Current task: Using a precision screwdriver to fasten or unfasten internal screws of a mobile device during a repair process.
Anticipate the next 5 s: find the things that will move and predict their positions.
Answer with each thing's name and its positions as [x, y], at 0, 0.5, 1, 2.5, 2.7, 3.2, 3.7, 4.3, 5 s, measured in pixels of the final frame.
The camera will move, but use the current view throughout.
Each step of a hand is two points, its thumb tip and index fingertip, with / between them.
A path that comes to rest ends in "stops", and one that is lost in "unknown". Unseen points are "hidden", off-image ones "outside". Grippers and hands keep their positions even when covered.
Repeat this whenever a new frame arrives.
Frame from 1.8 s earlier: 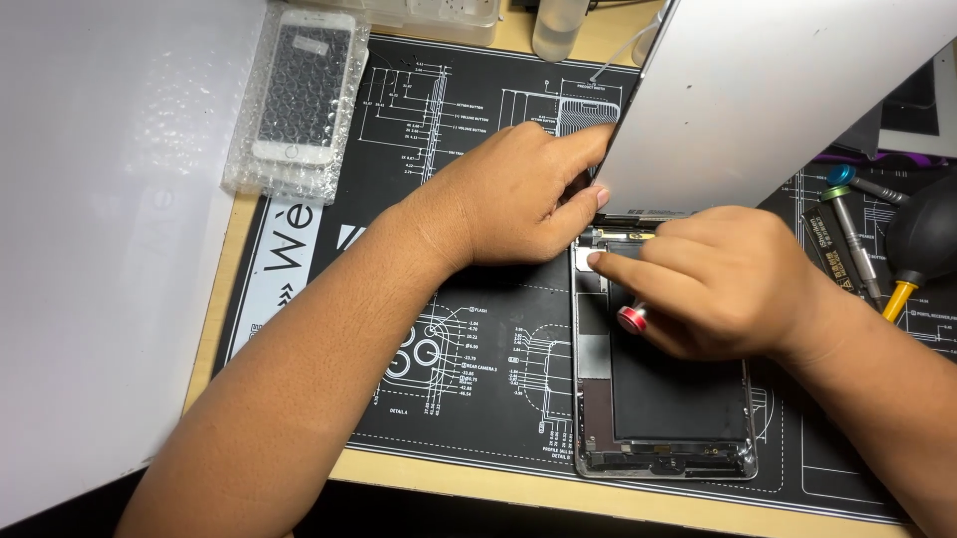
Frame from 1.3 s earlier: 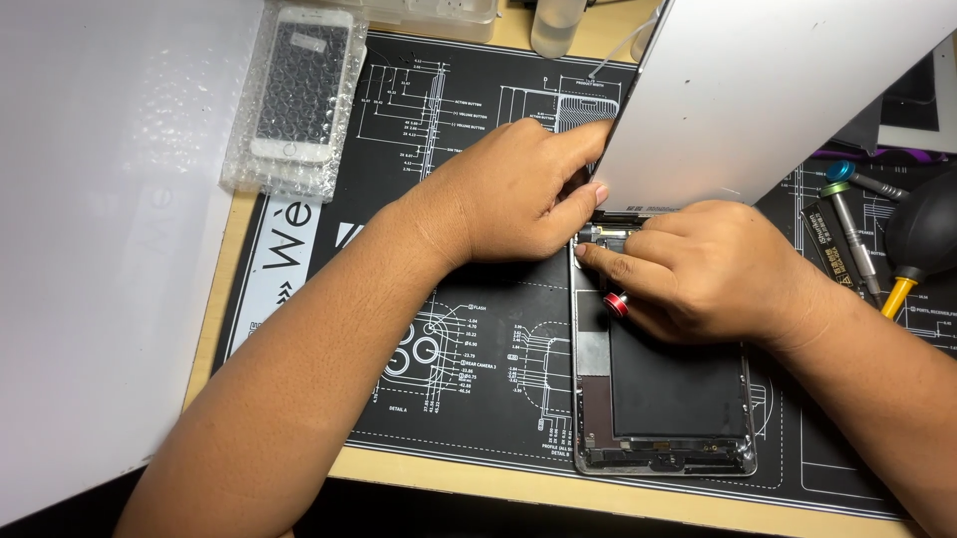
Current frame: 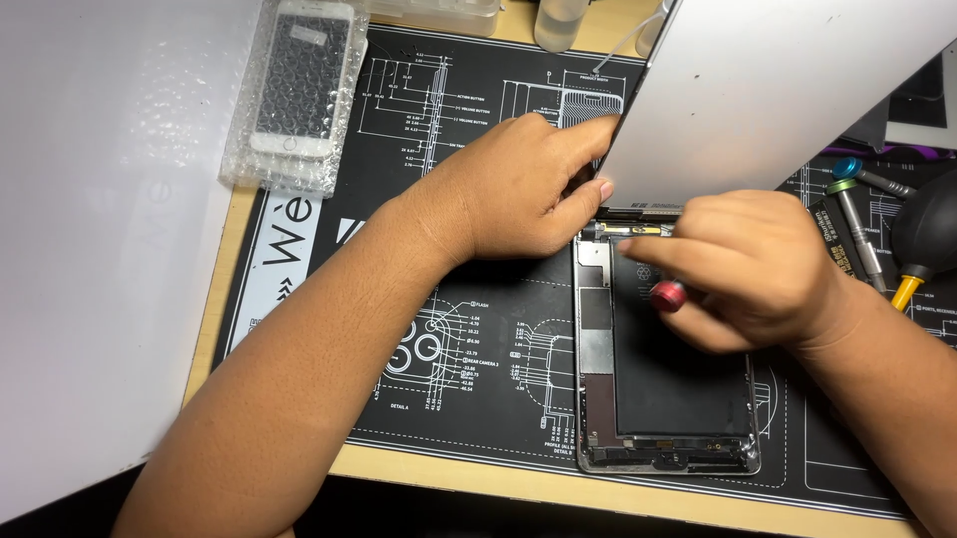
red-capped precision screwdriver: [673, 294] [724, 269] [677, 249] [642, 269] [629, 271] [616, 272] [643, 243] [696, 216] [637, 252]
right hand: [665, 284]/[631, 249] [673, 278]/[724, 202] [641, 263]/[710, 211] [657, 274]/[663, 246] [625, 287]/[646, 257] [628, 300]/[644, 264] [635, 267]/[667, 214] [675, 234]/[740, 139] [590, 272]/[611, 250]

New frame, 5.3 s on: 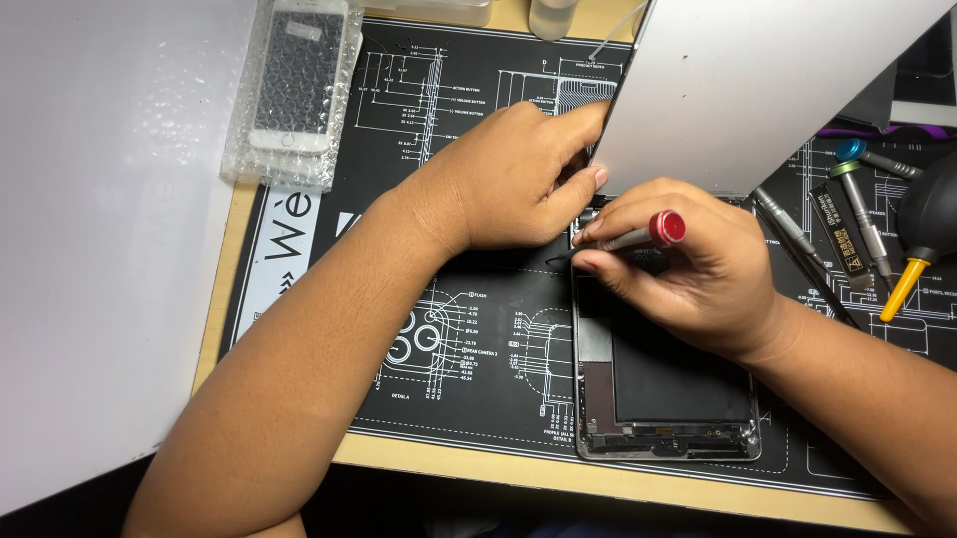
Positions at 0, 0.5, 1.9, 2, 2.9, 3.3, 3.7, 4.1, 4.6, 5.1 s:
red-capped precision screwdriver: [625, 241] [623, 337] [730, 277] [750, 303] [647, 404] [638, 417] [627, 428] [626, 442] [629, 444] [637, 403]
silver-backed tablet display panel: [740, 82] [738, 87] [736, 90] [734, 96] [723, 112] [726, 109] [729, 105] stops
left hand: [596, 174]/[581, 162] [595, 173]/[585, 163] [598, 175]/[591, 163] [600, 174]/[596, 160] [597, 176]/[608, 155] stops
right hand: [580, 261]/[594, 240] [570, 317]/[556, 285] [655, 281]/[648, 268] [664, 308]/[655, 277] [614, 419]/[666, 406] [670, 433]/[611, 396] [652, 464]/[597, 397] [644, 494]/[594, 410] [650, 489]/[585, 408] [641, 430]/[632, 402]

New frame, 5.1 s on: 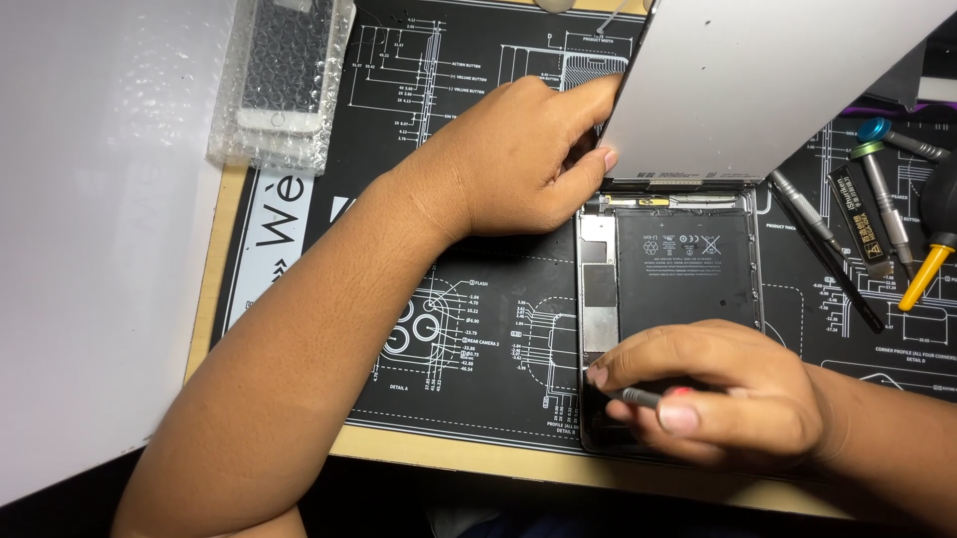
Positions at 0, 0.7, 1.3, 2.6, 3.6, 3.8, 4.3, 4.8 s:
red-capped precision screwdriver: [644, 398] [661, 363] [757, 212] [686, 237] stops
silver-backed tablet display panel: [751, 75] [745, 85] [743, 83] [730, 83] [735, 79] [734, 78] [734, 78] [729, 88]
left hand: [607, 158]/[615, 133] [604, 159]/[618, 132] [606, 171]/[613, 144] [609, 226]/[611, 134] stops
right hand: [649, 424]/[640, 397] [657, 379]/[717, 330] [722, 231]/[861, 158] [665, 257]/[747, 200] [651, 259]/[720, 219] [657, 264]/[723, 225] [652, 260]/[729, 214] [644, 253]/[724, 206]

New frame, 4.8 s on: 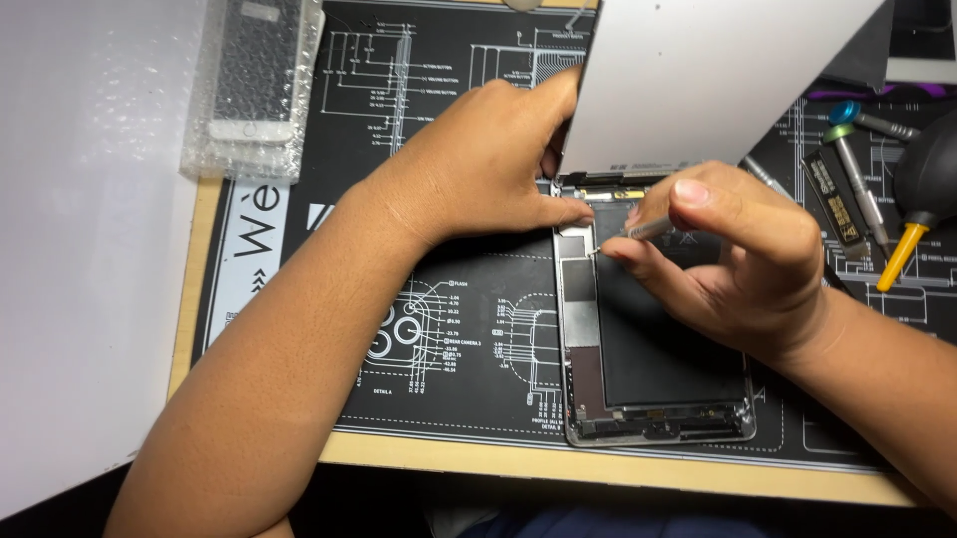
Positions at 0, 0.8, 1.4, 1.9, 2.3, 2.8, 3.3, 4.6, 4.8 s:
red-capped precision screwdriver: [648, 229] [640, 231] [669, 200] [622, 269] [604, 272] [602, 277] [602, 277] [771, 212] [686, 163]
silver-backed tablet display panel: [692, 75] [683, 91] [698, 73] [700, 68] [707, 66] [708, 65] [707, 65] [720, 54] [716, 42]
left hand: [584, 216]/[574, 133] [606, 180]/[582, 127] [582, 142]/[565, 134] [581, 145]/[565, 133] [582, 145]/[565, 136] [581, 145]/[570, 132] [580, 147]/[575, 130] [576, 155]/[586, 127] [574, 152]/[570, 133]
right hand: [616, 244]/[685, 192] [628, 241]/[676, 200] [645, 220]/[733, 171] [634, 254]/[612, 227] [614, 247]/[587, 217] [611, 252]/[583, 222] [608, 258]/[584, 220] [716, 208]/[772, 212] [645, 187]/[780, 122]

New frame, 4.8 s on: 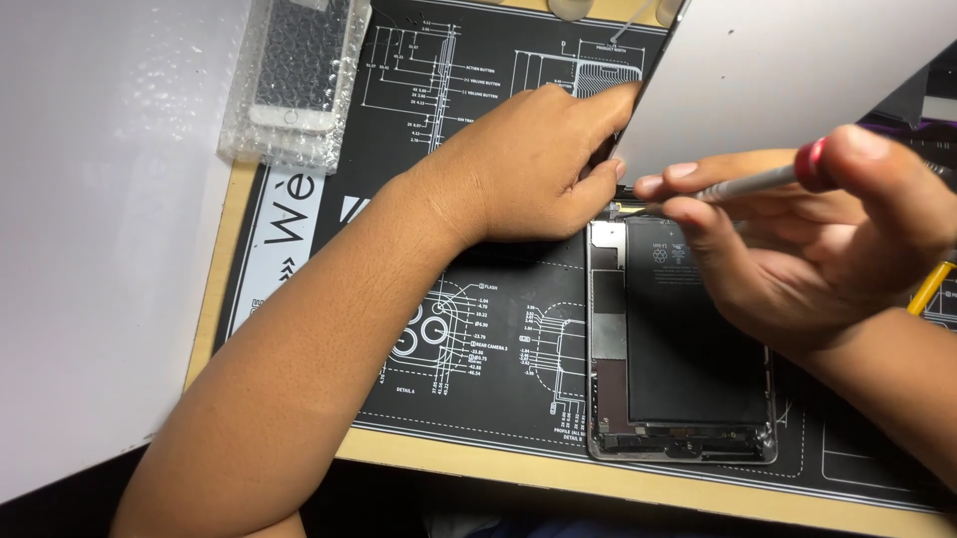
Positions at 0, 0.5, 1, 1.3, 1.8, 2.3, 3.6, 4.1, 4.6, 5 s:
red-capped precision screwdriver: [740, 187] [669, 189] [665, 185] [654, 180] [650, 195] [654, 182] [669, 207] [658, 244] [659, 323] [671, 311]
right hand: [689, 207]/[851, 155] [632, 208]/[725, 156] [618, 212]/[717, 153] [624, 206]/[696, 158] [628, 216]/[703, 165] [636, 208]/[710, 142] [627, 230]/[725, 125] [607, 243]/[618, 232] [594, 292]/[573, 251] [607, 280]/[581, 241]

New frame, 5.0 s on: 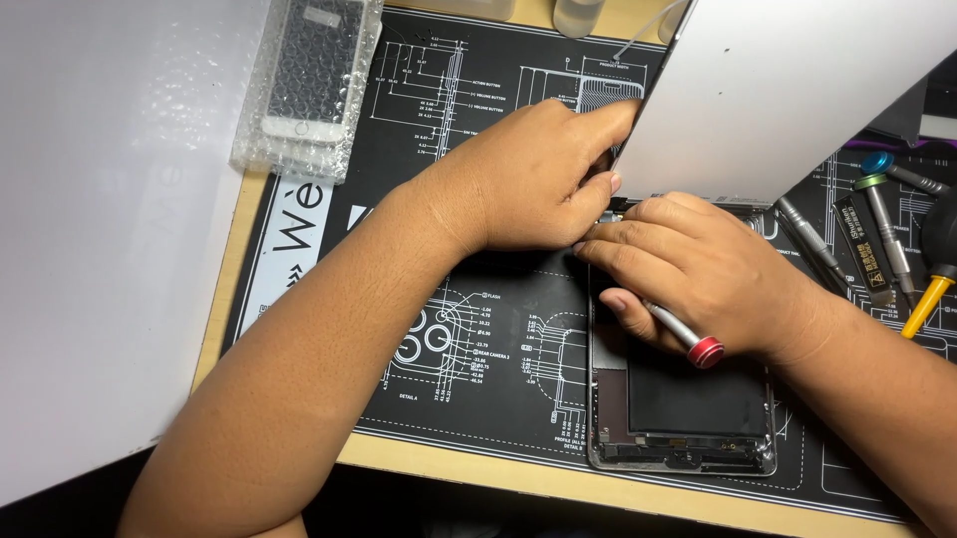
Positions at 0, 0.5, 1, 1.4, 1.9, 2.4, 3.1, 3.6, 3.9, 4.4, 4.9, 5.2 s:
red-capped precision screwdriver: [671, 323] [717, 293] [730, 294] [738, 288] [654, 234] [645, 222] [715, 186] [632, 235] [632, 231] [642, 232] [774, 201] [742, 214]
silver-backed tablet display panel: [770, 87] [769, 89] [770, 87] [769, 84] [768, 88] [771, 86] [757, 78] [764, 87] [764, 88] [762, 88] [756, 101] [749, 104]
left hand: [611, 180]/[610, 163] [611, 179]/[609, 163] [609, 181]/[610, 167] [612, 185]/[611, 165] [613, 184]/[614, 165] [614, 184]/[621, 163] [614, 186]/[612, 165] [611, 183]/[605, 164] [613, 183]/[607, 166] [610, 184]/[608, 165] [623, 264]/[628, 159] [623, 253]/[621, 158]
right hand: [609, 291]/[583, 252] [648, 283]/[629, 249] [679, 279]/[669, 296] [662, 294]/[735, 239] [606, 254]/[706, 202] [599, 253]/[684, 194] [656, 217]/[778, 121] [596, 265]/[662, 168] [598, 260]/[657, 165] [609, 260]/[680, 158] [693, 212]/[886, 149] [671, 225]/[841, 169]

